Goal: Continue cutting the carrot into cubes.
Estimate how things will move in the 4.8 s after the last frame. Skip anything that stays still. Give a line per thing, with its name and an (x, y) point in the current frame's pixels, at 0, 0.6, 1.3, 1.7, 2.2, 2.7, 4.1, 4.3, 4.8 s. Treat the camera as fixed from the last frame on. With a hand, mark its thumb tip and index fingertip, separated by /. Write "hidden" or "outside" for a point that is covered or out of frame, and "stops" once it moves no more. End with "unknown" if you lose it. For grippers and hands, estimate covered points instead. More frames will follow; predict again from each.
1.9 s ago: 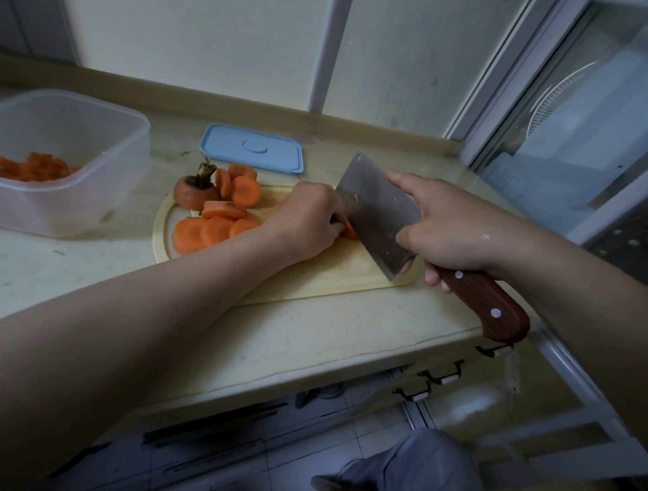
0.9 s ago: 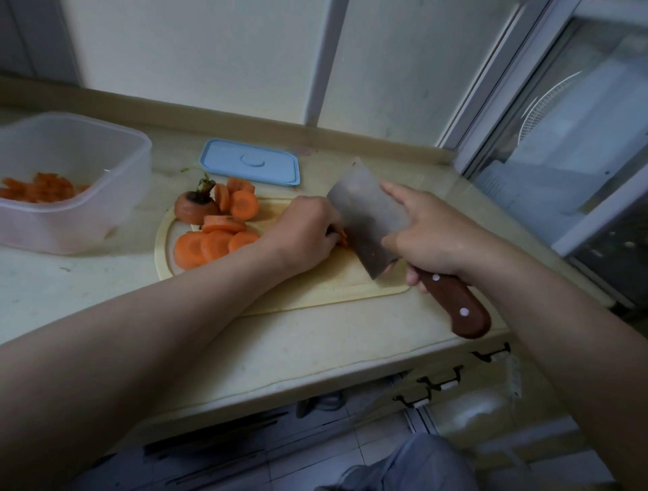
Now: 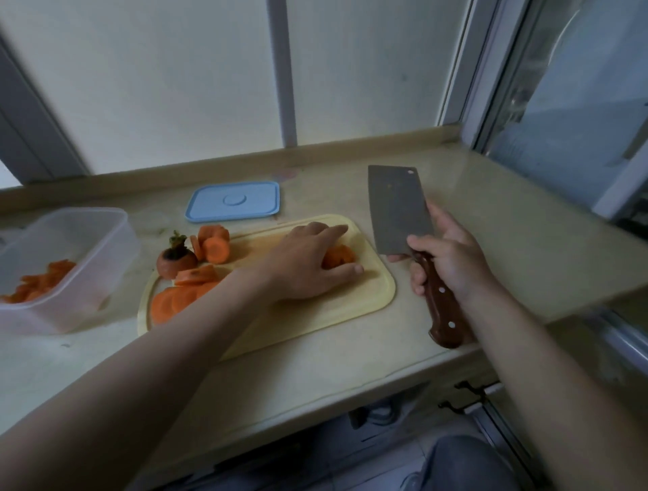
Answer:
cleaver with wooden handle: (410, 235) (407, 236) (406, 236) (407, 235) (407, 235) (406, 236) (392, 243) (376, 254) (344, 257)
bunch of cut carrot pieces: (338, 257) (329, 258) (318, 259) (320, 259) (325, 257) (310, 260) (312, 261) stops
left hand: (361, 267)/(347, 224) (346, 251)/(353, 253) (316, 261)/(335, 224) (315, 273)/(343, 238) (322, 265)/(323, 254) (303, 271)/(305, 235) (292, 267)/(292, 250) (298, 273)/(298, 263) (306, 270)/(303, 262)
right hand: (408, 241)/(414, 195) (405, 242)/(419, 194) (404, 241)/(419, 193) (404, 241)/(419, 193) (403, 241)/(416, 194) (403, 241)/(415, 195) (400, 248)/(390, 190) (383, 250)/(359, 191) (354, 257)/(331, 219)

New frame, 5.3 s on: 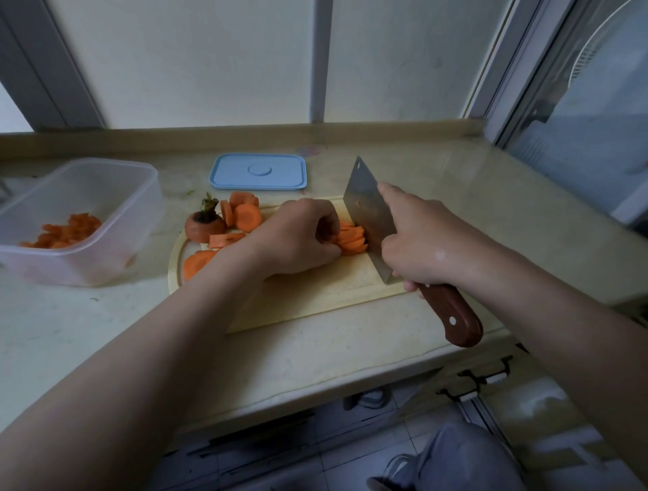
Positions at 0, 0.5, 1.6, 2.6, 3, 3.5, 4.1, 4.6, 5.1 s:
cleaver with wooden handle: (385, 235) (385, 235) (389, 234) (380, 239) (397, 220) (398, 221) (381, 234) (368, 235) (364, 244)
left hand: (339, 247)/(336, 229) (358, 251)/(339, 205) (340, 240)/(347, 231) (343, 238)/(345, 231) (334, 229)/(337, 205) (345, 251)/(351, 202) (326, 227)/(331, 226) (325, 230)/(328, 230) (322, 223)/(324, 224)
right hand: (395, 240)/(370, 186) (394, 239)/(373, 176) (400, 231)/(372, 174) (389, 248)/(363, 175) (409, 223)/(386, 151) (408, 223)/(383, 155) (392, 234)/(361, 165) (379, 250)/(353, 168) (378, 261)/(352, 180)

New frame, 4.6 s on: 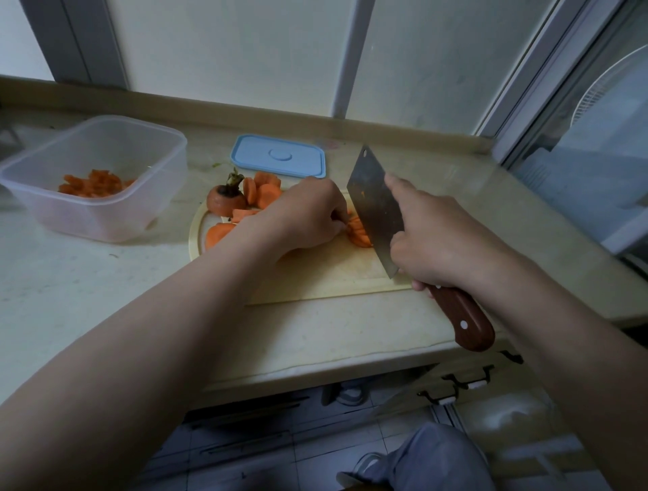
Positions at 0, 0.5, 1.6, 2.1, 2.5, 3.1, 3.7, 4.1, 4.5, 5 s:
cleaver with wooden handle: (391, 228) (385, 237) (391, 237) (386, 234) (383, 232) (396, 224) (435, 219) (464, 250) (423, 255) (412, 237)
bunch of cut carrot pieces: (357, 231) (356, 232) (356, 233) (356, 231) (357, 232) (356, 231) (369, 234) (378, 240) (389, 250) hidden
left hand: (344, 220)/(345, 220) (341, 214)/(342, 215) (346, 205)/(348, 209) (340, 205)/(343, 207) (349, 227)/(348, 221) (343, 221)/(344, 216) (356, 212)/(352, 206) (384, 214)/(366, 199) (391, 210)/(372, 222) (380, 195)/(371, 211)
right hand: (401, 243)/(384, 163) (397, 254)/(381, 174) (399, 256)/(388, 175) (402, 243)/(377, 168) (400, 250)/(377, 170) (404, 229)/(396, 160) (439, 222)/(438, 161) (467, 253)/(473, 208) (429, 257)/(418, 219) (407, 242)/(404, 212)

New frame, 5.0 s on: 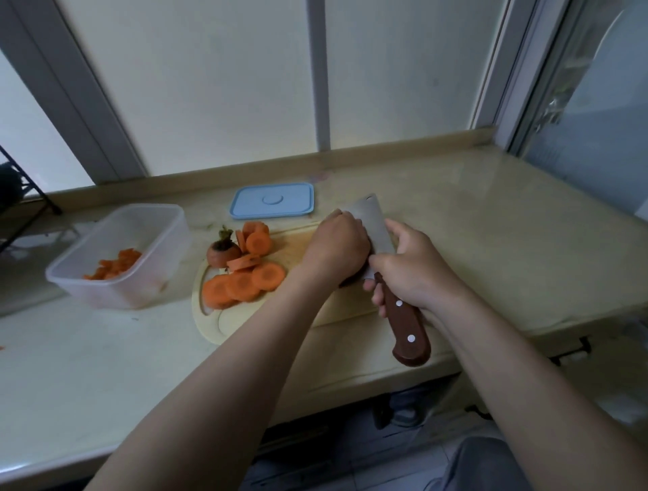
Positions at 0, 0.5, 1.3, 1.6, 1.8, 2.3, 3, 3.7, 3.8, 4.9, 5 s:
cleaver with wooden handle: (380, 258) (183, 215) (185, 222) (273, 220) (381, 232) (385, 262) (359, 283) (402, 228) (396, 236) (395, 276) (396, 277)
left hand: (353, 220)/(352, 236) (172, 175)/(171, 201) (111, 211)/(115, 222) (223, 167)/(206, 173) (275, 203)/(278, 193) (194, 210)/(203, 196) (336, 261)/(310, 225) (326, 274)/(312, 270) (327, 277)/(320, 276) (330, 270)/(327, 239) (331, 269)/(329, 235)
right hand: (379, 262)/(363, 237) (194, 224)/(166, 205) (204, 222)/(178, 195) (293, 225)/(272, 180) (398, 241)/(377, 225) (400, 260)/(398, 251) (403, 295)/(395, 278) (422, 228)/(418, 237) (418, 231)/(413, 244) (403, 262)/(420, 287) (403, 264)/(420, 288)

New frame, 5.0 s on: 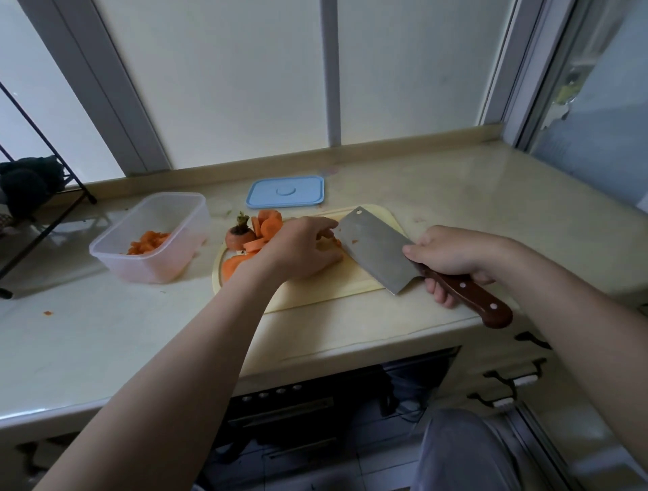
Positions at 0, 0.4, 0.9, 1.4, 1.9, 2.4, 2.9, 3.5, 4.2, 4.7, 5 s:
cleaver with wooden handle: (398, 260) (397, 265) (375, 240) (193, 224) (204, 216) (265, 217) (401, 230) (420, 231) (382, 226) stops
stack of round carrot slices: (255, 245) (255, 245) (255, 245) (255, 245) (255, 245) (255, 245) (255, 245) (255, 245) (255, 245) (262, 241) (266, 237)
left hand: (338, 251)/(337, 221) (340, 244)/(346, 229) (315, 214)/(325, 214) (152, 198)/(164, 200) (124, 226)/(140, 230) (206, 185)/(200, 193) (354, 193)/(324, 169) (330, 184)/(333, 190) (256, 248)/(260, 247) (259, 228)/(260, 225) (261, 232)/(266, 227)
right hand: (405, 248)/(420, 270) (401, 253)/(413, 275) (375, 222)/(381, 245) (195, 204)/(207, 229) (213, 199)/(219, 218) (271, 201)/(278, 221) (409, 217)/(410, 241) (428, 222)/(433, 236) (388, 228)/(394, 235) stops

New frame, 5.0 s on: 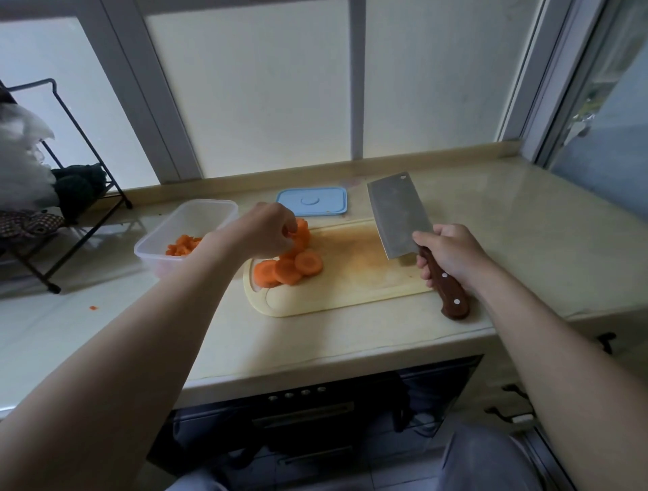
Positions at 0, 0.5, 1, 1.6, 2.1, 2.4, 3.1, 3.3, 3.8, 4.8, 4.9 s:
cleaver with wooden handle: (409, 234) (412, 233) (420, 225) (421, 224) (423, 221) (423, 226) (415, 243) (412, 243) (418, 239) (416, 241) (417, 244)
stack of round carrot slices: (293, 244) (331, 231) (358, 261) (371, 244) (374, 245) (378, 245) (384, 246) (384, 246) (387, 247) stops
left hand: (290, 239)/(294, 234) (333, 226)/(334, 218) (360, 271)/(362, 234) (377, 249)/(364, 246) (377, 250)/(370, 230) (376, 254)/(372, 226) (384, 252)/(378, 235) (379, 250)/(378, 231) (378, 250)/(375, 249) stops
right hand: (414, 235)/(419, 245) (416, 233)/(418, 244) (423, 229)/(424, 240) (424, 228)/(424, 237) (427, 226)/(427, 235) (427, 230)/(428, 234) (425, 250)/(413, 239) (425, 246)/(413, 232) (423, 237)/(398, 187) (414, 235)/(417, 243) (414, 236)/(419, 242)

